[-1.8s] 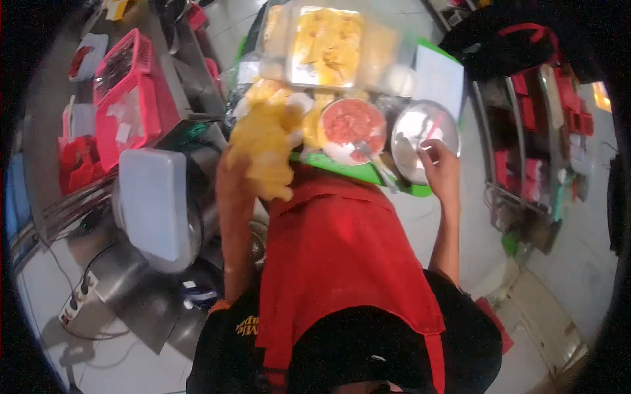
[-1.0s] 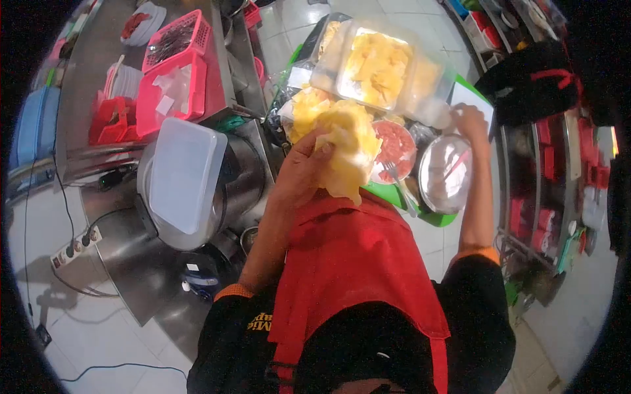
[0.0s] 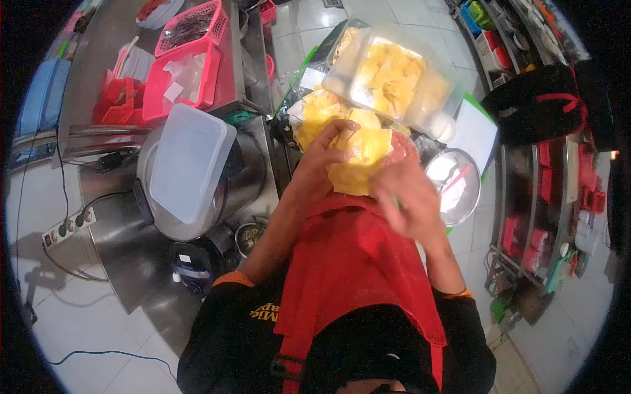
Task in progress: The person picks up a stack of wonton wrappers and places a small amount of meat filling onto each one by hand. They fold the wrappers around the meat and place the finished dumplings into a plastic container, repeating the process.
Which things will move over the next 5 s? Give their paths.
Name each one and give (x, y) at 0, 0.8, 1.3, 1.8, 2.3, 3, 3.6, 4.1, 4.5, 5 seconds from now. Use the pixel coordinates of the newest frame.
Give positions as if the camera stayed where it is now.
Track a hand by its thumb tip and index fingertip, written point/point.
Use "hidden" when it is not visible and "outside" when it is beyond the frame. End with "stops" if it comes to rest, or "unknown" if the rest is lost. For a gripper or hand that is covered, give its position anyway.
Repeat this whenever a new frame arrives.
stack of yellow wonton wrappers: (357, 158) (359, 168) (354, 170) (350, 155) (347, 161) (276, 155) (302, 155) (342, 159) (366, 177) (360, 172)
folded yellow wonton: hidden (373, 158) (373, 161) (365, 167) (371, 167) (382, 78) hidden hidden hidden hidden
left hand: (349, 157)/(357, 127) (365, 156)/(368, 146) (358, 158)/(363, 147) (357, 153)/(357, 141) (361, 169)/(356, 163) (271, 157)/(268, 153) (299, 154)/(289, 128) (337, 155)/(340, 129) (373, 163)/(381, 147) (367, 154)/(367, 155)
right hand: (376, 192)/(370, 175) (398, 151)/(386, 132) (392, 157)/(383, 141) (382, 166)/(370, 149) (370, 169)/(371, 142) (386, 74)/(386, 65) (415, 122)/(417, 119) (450, 131)/(452, 129) (400, 155)/(401, 133) (396, 162)/(390, 144)

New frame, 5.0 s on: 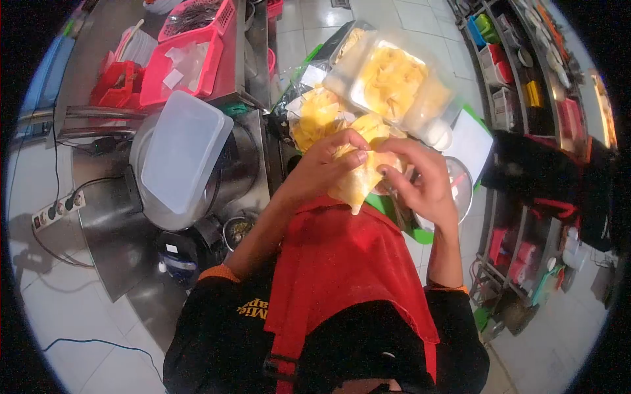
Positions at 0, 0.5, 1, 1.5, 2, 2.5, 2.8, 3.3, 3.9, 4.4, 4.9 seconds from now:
stack of yellow wonton wrappers: (357, 172) (350, 170) (350, 171) (347, 169) (292, 151) (288, 155) (296, 155) (330, 154) (316, 152) (297, 161) (288, 166)
pink plastic spoon: (456, 180) (456, 180) (456, 180) (456, 180) (456, 180) (456, 180) (456, 180) (466, 197) (465, 195) (425, 82) (414, 85)
folded yellow wonton: (377, 163) (368, 162) (365, 166) (372, 169) (396, 92) hidden hidden hidden hidden hidden hidden
left hand: (366, 155)/(365, 157) (354, 150)/(353, 158) (363, 158)/(361, 160) (361, 173)/(356, 166) (294, 151)/(294, 146) (283, 154)/(281, 142) (282, 154)/(281, 137) (323, 142)/(321, 129) (306, 146)/(305, 132) (286, 161)/(284, 143) (277, 165)/(277, 147)
right hand: (394, 165)/(390, 148) (389, 168)/(375, 153) (381, 171)/(377, 148) (376, 172)/(375, 150) (408, 87)/(409, 77) (433, 82)/(437, 74) (477, 166)/(479, 159) (455, 203)/(453, 198) (460, 204)/(460, 199) (444, 87)/(445, 88) (438, 80)/(438, 82)

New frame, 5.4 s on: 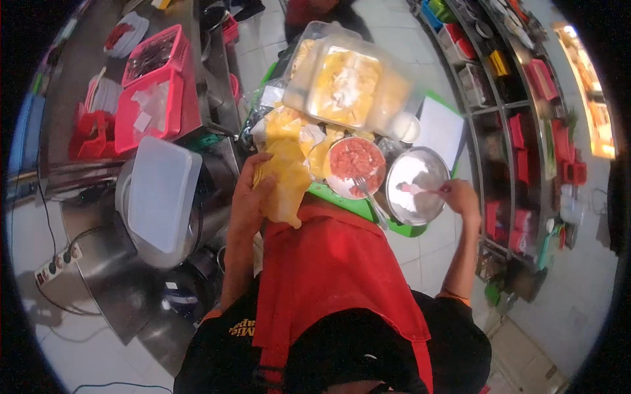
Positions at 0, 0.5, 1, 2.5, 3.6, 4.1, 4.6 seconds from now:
stack of yellow wonton wrappers: (284, 180) (307, 186) (325, 191) (308, 184) (306, 188) (259, 183) (247, 193)
pink plastic spoon: (426, 190) (414, 199) stops
folded yellow wonton: hidden hidden hidden (326, 184) (355, 173) (361, 90) hidden
left hand: (274, 177)/(271, 155) (299, 184)/(301, 166) (329, 188)/(330, 160) (311, 169)/(314, 168) (308, 174)/(308, 173) (252, 184)/(251, 180) (239, 193)/(232, 173)
right hand: (438, 190)/(444, 188) (413, 135)/(412, 132) (364, 167)/(358, 153) (348, 182)/(337, 169) (377, 175)/(382, 148) (370, 77)/(371, 63) (429, 108)/(425, 104)

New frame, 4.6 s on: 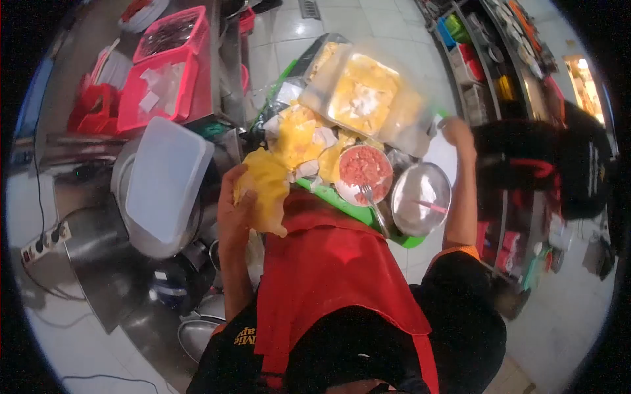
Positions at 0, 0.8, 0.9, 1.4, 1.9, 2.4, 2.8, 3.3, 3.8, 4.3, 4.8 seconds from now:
stack of yellow wonton wrappers: (264, 190) (349, 197) (346, 198) (341, 199) (336, 193) (335, 181) (311, 179) (277, 181) (292, 177) (344, 183) (339, 194)
folded yellow wonton: hidden hidden hidden (353, 184) (358, 180) (359, 182) (362, 181) (371, 86) hidden hidden hidden
left hand: (257, 189)/(250, 167) (356, 191)/(358, 149) (355, 189)/(357, 148) (340, 173)/(345, 177) (336, 172)/(339, 175) (346, 178)/(347, 169) (309, 173)/(310, 169) (266, 175)/(259, 152) (283, 171)/(276, 146) (340, 179)/(345, 144) (336, 178)/(344, 151)
right hand: (440, 126)/(437, 122) (375, 176)/(369, 161) (369, 177)/(362, 163) (373, 179)/(363, 166) (378, 166)/(375, 152) (363, 178)/(363, 154) (378, 170)/(381, 142) (383, 77)/(385, 67) (426, 146)/(424, 142) (417, 151)/(414, 138) (374, 175)/(364, 161)

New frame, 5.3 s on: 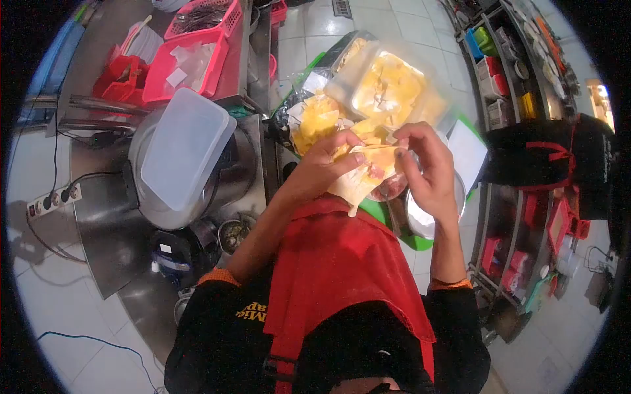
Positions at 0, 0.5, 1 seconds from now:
left hand: (361, 158)/(362, 151) (353, 139)/(361, 147) (346, 138)/(353, 143)
right hand: (399, 154)/(399, 137) (390, 158)/(389, 144) (383, 169)/(382, 154)

